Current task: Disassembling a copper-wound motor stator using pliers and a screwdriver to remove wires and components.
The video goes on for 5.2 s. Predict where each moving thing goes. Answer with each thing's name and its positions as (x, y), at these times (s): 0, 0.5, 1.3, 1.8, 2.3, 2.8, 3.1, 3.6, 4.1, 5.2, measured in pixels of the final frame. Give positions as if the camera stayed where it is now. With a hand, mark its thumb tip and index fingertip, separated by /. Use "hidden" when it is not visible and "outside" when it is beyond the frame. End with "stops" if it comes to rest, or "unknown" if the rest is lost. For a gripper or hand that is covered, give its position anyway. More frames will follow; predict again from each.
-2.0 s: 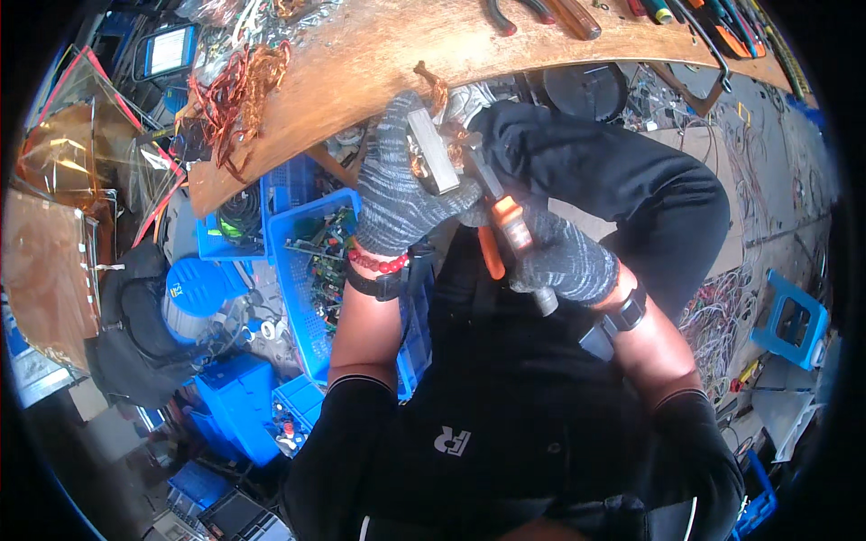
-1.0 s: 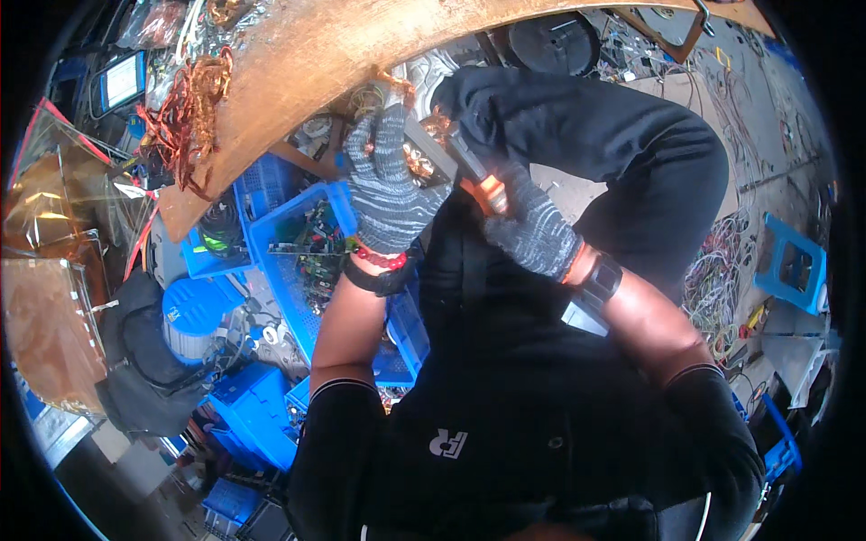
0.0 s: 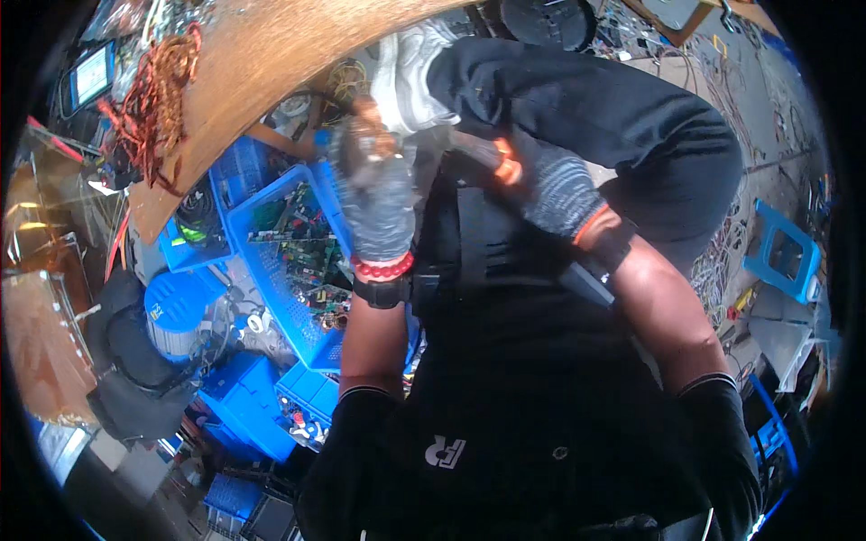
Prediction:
copper-wound motor stator: (371, 142) (246, 140) (266, 7) (286, 8) (274, 14) (272, 12) (277, 8) (291, 6) outside outside
orange-handled cutting pliers: (501, 160) (483, 6) outside stops
left hand: (426, 158)/(357, 117) (339, 121)/(178, 124) (340, 3)/outside (355, 19)/outside (343, 13)/outside (339, 26)/outside (357, 40)/outside (359, 56)/outside (403, 15)/outside (388, 27)/outside
right hand: (502, 172)/(504, 148) (508, 78)/(483, 51) outside (346, 0)/outside (320, 27)/(301, 13) outside (321, 32)/(292, 25) (352, 35)/(307, 37) outside (671, 16)/outside

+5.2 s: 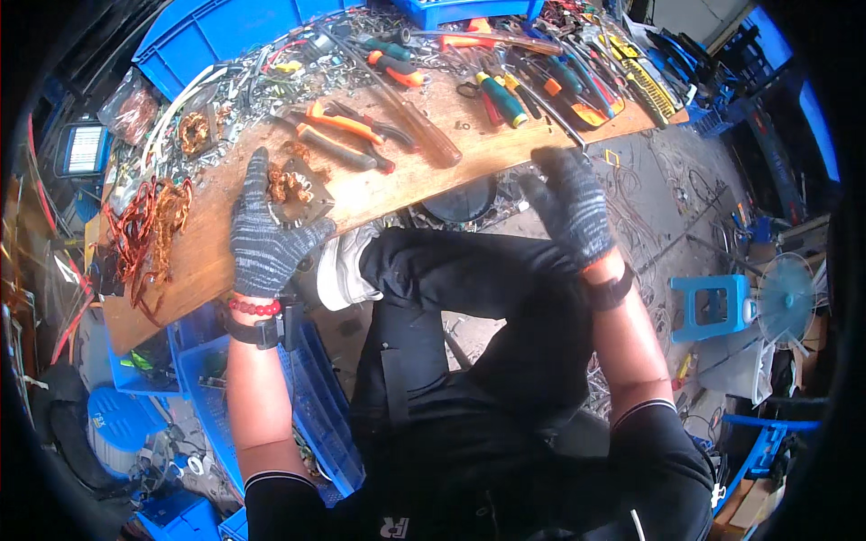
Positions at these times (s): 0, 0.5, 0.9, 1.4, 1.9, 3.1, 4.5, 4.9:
copper-wound motor stator: (298, 192) (276, 198) (263, 203) (291, 204) (303, 206) (311, 205) (304, 219) (300, 218)
green and yellow screwdriver: (489, 84) (489, 84) (491, 81) (374, 180) (387, 180) (397, 214) (369, 244) (374, 248)
left hand: (325, 226)/(265, 154) (316, 241)/(230, 166) (310, 240)/(220, 168) (333, 244)/(254, 157) (336, 235)/(273, 153) (345, 236)/(293, 160) (334, 258)/(294, 179) (323, 237)/(267, 171)
right hand: (523, 183)/(536, 160) (436, 153)/(447, 123) (497, 92)/(511, 76) (445, 187)/(395, 153) (465, 180)/(407, 146) (420, 240)/(421, 207) (381, 268)/(380, 242) (384, 269)/(372, 251)

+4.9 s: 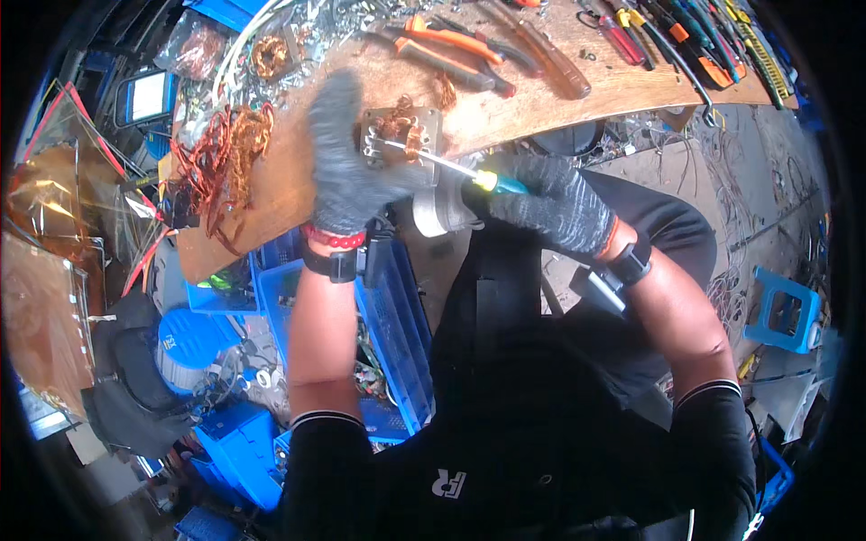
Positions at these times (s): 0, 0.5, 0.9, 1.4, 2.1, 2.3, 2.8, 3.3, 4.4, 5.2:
copper-wound motor stator: (401, 141) (393, 163) (449, 192) (470, 213) (472, 218) (462, 204) (465, 212) (450, 226) (473, 248) (446, 216)
green and yellow screwdriver: (487, 180) (492, 225) (507, 229) (512, 242) (516, 235) (527, 221) (535, 237) (551, 271) (563, 269) (580, 281)
left hand: (427, 162)/(359, 89) (401, 173)/(414, 131) (445, 177)/(456, 114) (492, 232)/(506, 197) (481, 238)/(472, 183) (423, 165)/(466, 154) (452, 194)/(469, 172) (332, 205)/(467, 163) (429, 235)/(487, 200) (416, 203)/(431, 162)
right hand: (496, 204)/(483, 182) (497, 261)/(486, 229) (518, 269)/(503, 217) (522, 281)/(519, 219) (528, 280)/(503, 236) (541, 259)/(532, 231) (552, 261)/(548, 224) (566, 294)/(567, 249) (579, 263)/(563, 232) (589, 307)/(584, 259)

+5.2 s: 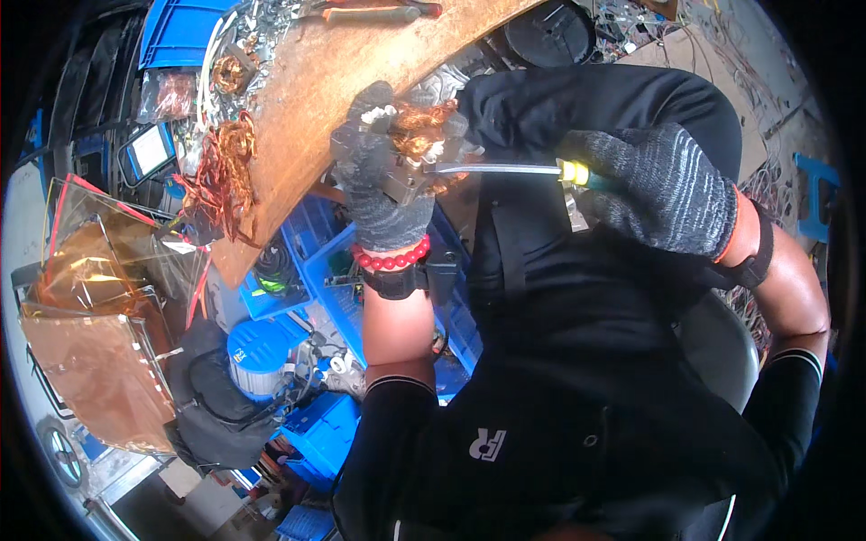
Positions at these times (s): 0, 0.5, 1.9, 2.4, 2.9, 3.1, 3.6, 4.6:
copper-wound motor stator: (413, 146) (411, 143) (437, 147) (418, 133) (316, 111) (317, 105) (313, 110) (301, 113)
green and yellow screwdriver: (574, 172) (568, 180) (588, 166) (565, 183) outside outside outside outside
red-handled long-nose pliers: (425, 8) (425, 8) (425, 8) (425, 8) (425, 8) (425, 8) outside outside
left hand: (372, 142)/(384, 103) (387, 143)/(399, 103) (398, 135)/(428, 109) (389, 127)/(401, 97) (269, 126)/(284, 93) (261, 135)/(282, 90) (259, 144)/(275, 97) (245, 158)/(276, 98)
right hand: (596, 200)/(569, 146) (577, 215)/(566, 159) (596, 193)/(584, 150) (567, 214)/(555, 192) outside outside (440, 9)/outside outside

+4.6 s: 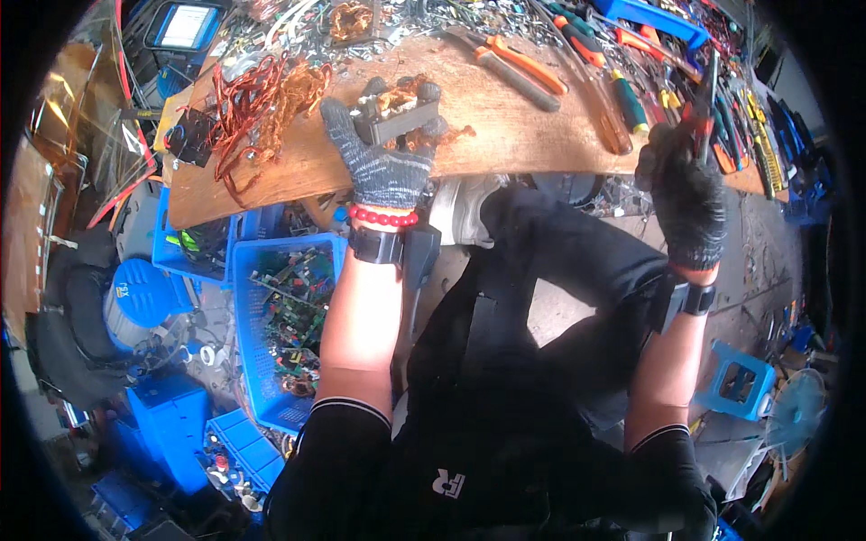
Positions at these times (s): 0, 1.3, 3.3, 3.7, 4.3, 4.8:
copper-wound motor stator: (396, 115) (461, 183) (505, 244) (505, 230) (530, 251) (518, 244)
red-handled long-nose pliers: (704, 119) (531, 251) (559, 285) (545, 282) (552, 291) (562, 292)
left hand: (316, 110)/(382, 82) (508, 194)/(449, 136) (520, 289)/(538, 236) (525, 237)/(523, 189) (548, 275)/(515, 191) (545, 275)/(544, 223)
right hand: (685, 150)/(670, 127) (560, 305)/(570, 264) (557, 300)/(565, 268) (554, 324)/(556, 297) (576, 320)/(579, 291) (580, 322)/(587, 307)

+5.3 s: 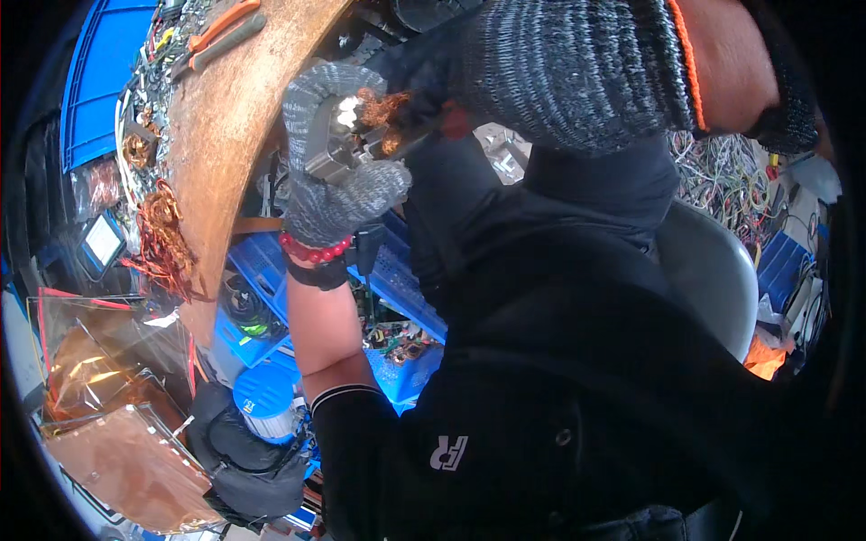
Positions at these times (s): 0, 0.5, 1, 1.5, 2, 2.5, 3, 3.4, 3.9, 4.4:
copper-wound motor stator: (352, 133) (352, 141) (323, 122) (285, 105) (286, 98) (297, 112) (291, 104) (283, 98) (285, 82) (286, 111)
red-handled long-nose pliers: (449, 122) (446, 130) (430, 115) (407, 102) (392, 112) (420, 87) (417, 79) (388, 89) (384, 84) (406, 90)
left hand: (411, 170)/(351, 86) (381, 117)/(329, 100) (343, 96)/(286, 87) (237, 109)/(224, 89) (268, 87)/(240, 83) (258, 113)/(248, 84) (254, 103)/(237, 78) (259, 83)/(235, 82) (278, 76)/(251, 74) (267, 104)/(239, 88)
right hand: (494, 122)/(500, 87) (500, 145)/(459, 126) (486, 145)/(451, 106) (444, 142)/(409, 90) (412, 149)/(395, 109) (461, 106)/(418, 88) (473, 90)/(427, 69) (407, 123)/(402, 93) (392, 117)/(400, 98) (447, 103)/(414, 89)

